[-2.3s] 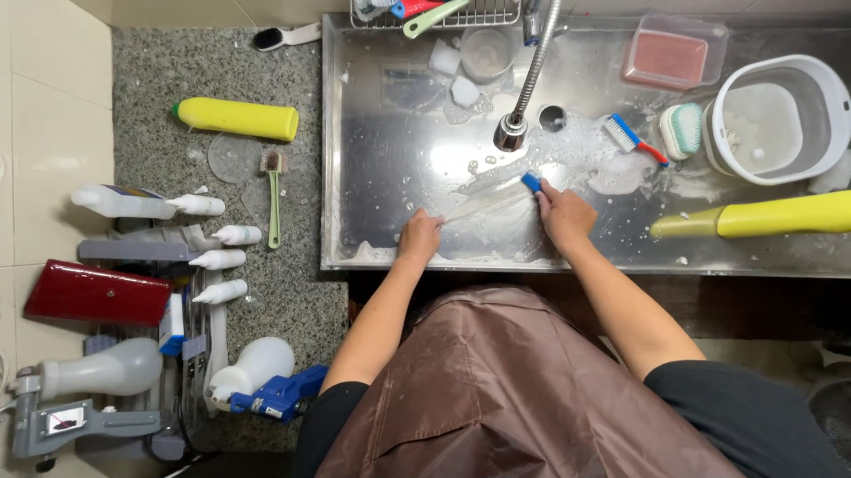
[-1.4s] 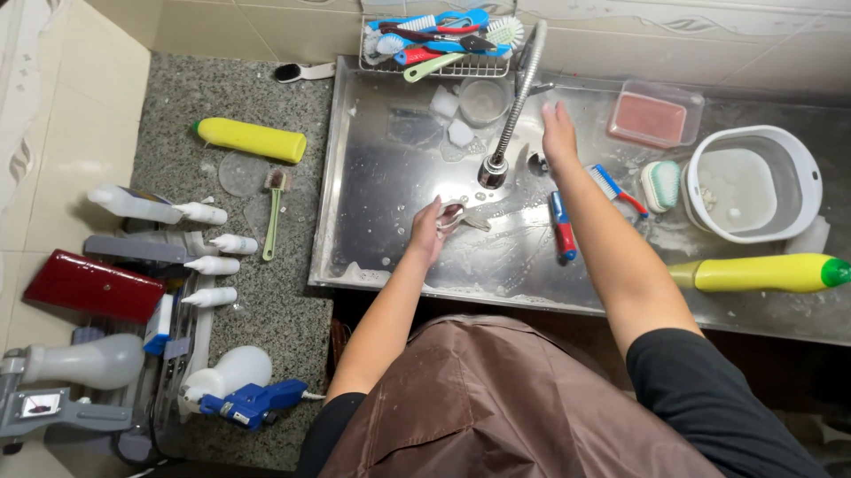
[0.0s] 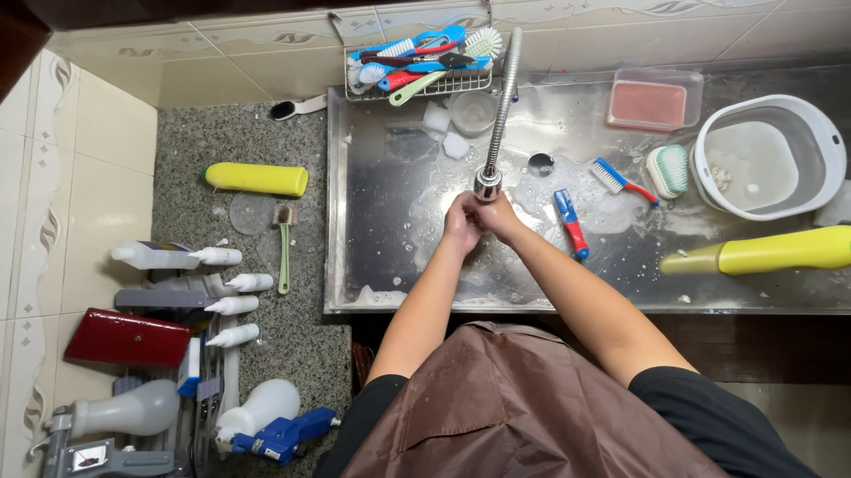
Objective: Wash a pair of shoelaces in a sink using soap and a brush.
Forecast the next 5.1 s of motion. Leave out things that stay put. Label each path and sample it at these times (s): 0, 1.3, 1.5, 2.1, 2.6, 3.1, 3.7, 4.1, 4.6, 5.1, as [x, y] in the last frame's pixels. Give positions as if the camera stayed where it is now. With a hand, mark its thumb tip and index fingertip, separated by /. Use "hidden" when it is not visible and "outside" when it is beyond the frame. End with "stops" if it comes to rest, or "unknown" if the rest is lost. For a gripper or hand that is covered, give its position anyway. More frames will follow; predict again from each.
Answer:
white shoelace: [475, 216] [484, 221] [488, 223] [474, 218] [468, 204] [466, 219] [473, 213] [488, 211] [490, 209] [492, 206]
left hand: [466, 190]/[474, 195] [480, 192]/[482, 183] [473, 197]/[477, 196] [455, 196]/[456, 202] [454, 201]/[459, 208] [458, 196]/[460, 204] [457, 204]/[458, 208] [475, 194]/[481, 193] [499, 186]/[495, 180] [473, 189]/[487, 186]
right hand: [469, 193]/[468, 196] [499, 196]/[487, 197] [498, 201]/[493, 201] [483, 201]/[478, 195] [496, 185]/[492, 190] [473, 235]/[466, 214] [481, 195]/[478, 200] [493, 196]/[492, 205] [495, 190]/[483, 196] [491, 201]/[500, 194]

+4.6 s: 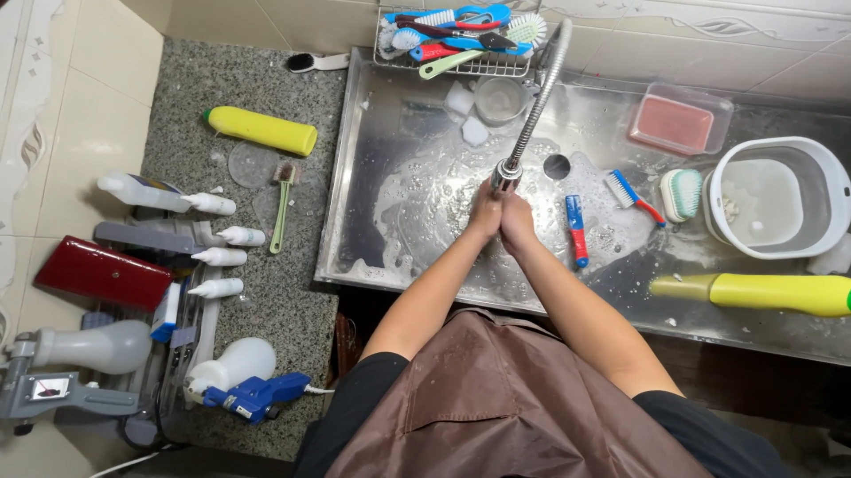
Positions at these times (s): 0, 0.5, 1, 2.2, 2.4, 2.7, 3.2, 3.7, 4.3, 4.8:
white shoelace: [494, 209] [497, 207] [490, 213] [353, 184] [348, 182] [344, 188] [342, 190] [356, 203] [401, 213] [400, 207]
flexible chrome faucet sprayer: [505, 177] [505, 177] [478, 153] [404, 142] [406, 149] [401, 152] [397, 149] [432, 181] [487, 211] [551, 219]
left hand: [508, 188]/[504, 182] [480, 186]/[494, 186] [492, 201]/[491, 225] [357, 175]/[357, 195] [347, 166]/[352, 180] [339, 164]/[347, 176] [338, 164]/[347, 176] [356, 180]/[361, 190] [405, 191]/[408, 201] [403, 184]/[407, 193]
right hand: [502, 191]/[490, 195] [497, 201]/[507, 196] [470, 165]/[479, 134] [408, 125]/[410, 125] [412, 135]/[412, 136] [407, 135]/[405, 137] [405, 131]/[404, 137] [434, 162]/[435, 169] [487, 193]/[486, 199] [539, 203]/[541, 207]

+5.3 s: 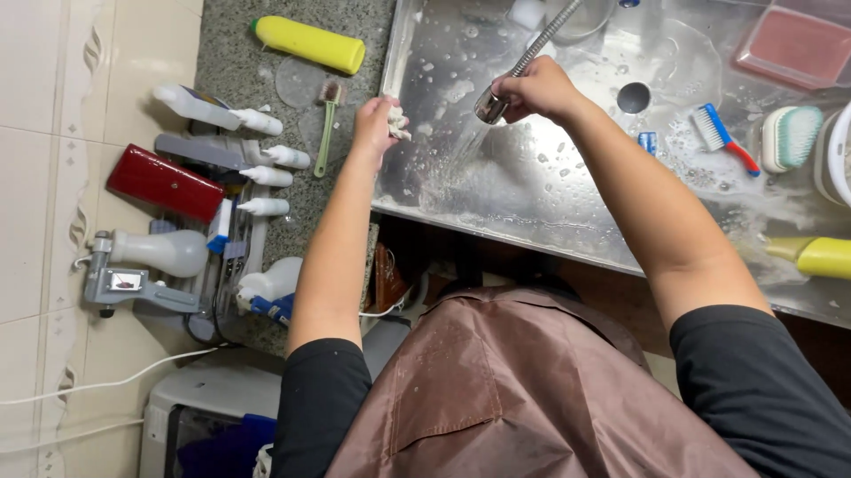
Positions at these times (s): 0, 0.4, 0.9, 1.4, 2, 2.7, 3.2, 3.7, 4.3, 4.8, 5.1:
white shoelace: [398, 123] [465, 158] [562, 165] [557, 160] [550, 157] [540, 165] [554, 155] [574, 159] [563, 151] stops
flexible chrome faucet sprayer: [492, 105] [499, 105] [587, 117] stops
left hand: [391, 98]/[400, 102] [466, 131]/[476, 127] [562, 149]/[574, 150] [551, 136]/[568, 139] [548, 137]/[543, 121] [539, 127]/[540, 136] [551, 129]/[553, 121] [577, 141]/[585, 133] [560, 132]/[553, 123] [553, 128]/[562, 117] [557, 127]/[559, 134]
right hand: [498, 88]/[498, 95] [508, 83]/[504, 87] [586, 112]/[586, 102] [585, 115]/[591, 98] [563, 145]/[555, 139] [568, 132]/[560, 132] [566, 150]/[566, 145] [596, 127]/[575, 127] [575, 131]/[566, 135] [576, 143]/[573, 129] [587, 126]/[578, 135]

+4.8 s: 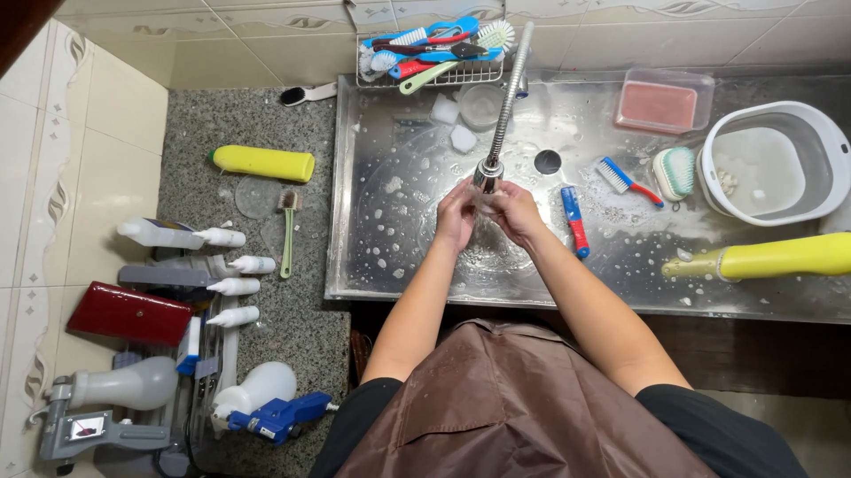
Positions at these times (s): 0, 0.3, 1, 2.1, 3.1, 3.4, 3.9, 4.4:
white shoelace: [484, 202] [481, 205] [472, 202] [476, 208] [477, 207] [474, 213] [475, 214] [478, 240]
left hand: [468, 189]/[474, 178] [472, 187]/[475, 192] [458, 184]/[470, 183] [455, 180]/[460, 180] [469, 185]/[479, 183] [471, 193]/[478, 194] [468, 195]/[474, 199] [477, 200]/[480, 218]
right hand: [489, 198]/[483, 186] [495, 182]/[490, 191] [480, 193]/[470, 188] [480, 184]/[465, 187] [495, 109]/[518, 84] [486, 82]/[513, 74] [546, 110]/[535, 122] [519, 234]/[513, 239]

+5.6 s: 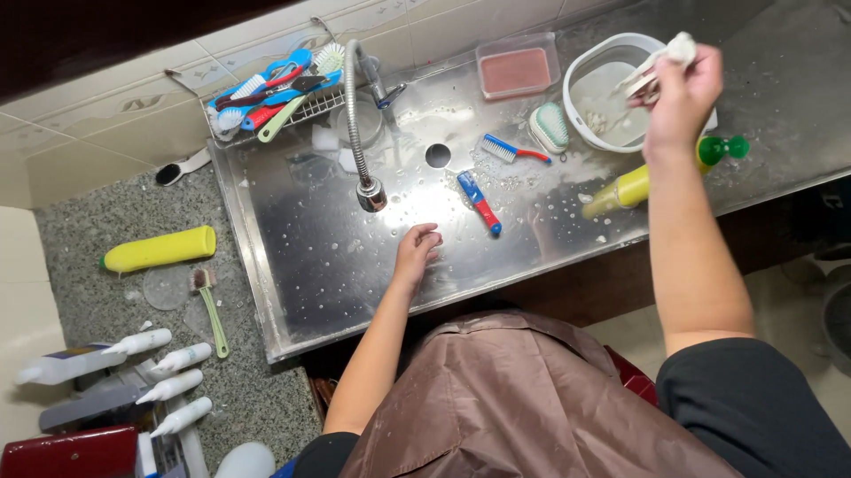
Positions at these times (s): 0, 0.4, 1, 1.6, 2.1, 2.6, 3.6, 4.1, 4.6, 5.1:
white shoelace: [665, 61] [693, 36] [612, 86] [607, 96] [620, 92] [612, 87] hidden hidden hidden hidden
white shoelace: [597, 122] [597, 122] [597, 122] hidden hidden hidden hidden [678, 14] [611, 90] [623, 108]
left hand: [434, 236]/[435, 226] [407, 267]/[404, 260] [395, 276]/[393, 271] [396, 273]/[396, 272] stops
right hand: [662, 59]/[674, 53] [705, 35]/[714, 25] [612, 105]/[608, 102] [600, 97]/[609, 91] [604, 118]/[610, 113] [631, 36]/[632, 52] [632, 82]/[643, 82] outside [645, 74]/[655, 47] [628, 82]/[642, 82]

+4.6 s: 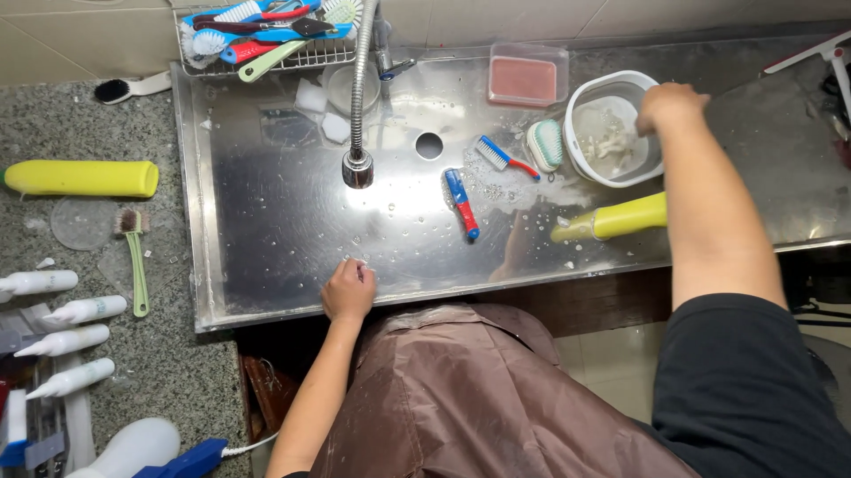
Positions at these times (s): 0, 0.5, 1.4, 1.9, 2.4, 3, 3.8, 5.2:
white shoelace: [616, 139] [617, 157] [676, 78] [724, 35] [555, 41] [358, 243] [360, 248] [302, 226]
left hand: [364, 268]/[362, 267] [367, 266]/[365, 267] [372, 264]/[369, 264] [371, 264]/[369, 258] [382, 243]/[373, 225] [346, 237]/[354, 231] [360, 237]/[356, 232] [109, 215]/[130, 199]
right hand: [642, 131]/[655, 109] [620, 133]/[630, 137] [737, 20]/[735, 30] outside [710, 29]/[709, 57] [363, 231]/[360, 237] [370, 224]/[372, 230] [442, 223]/[448, 238]

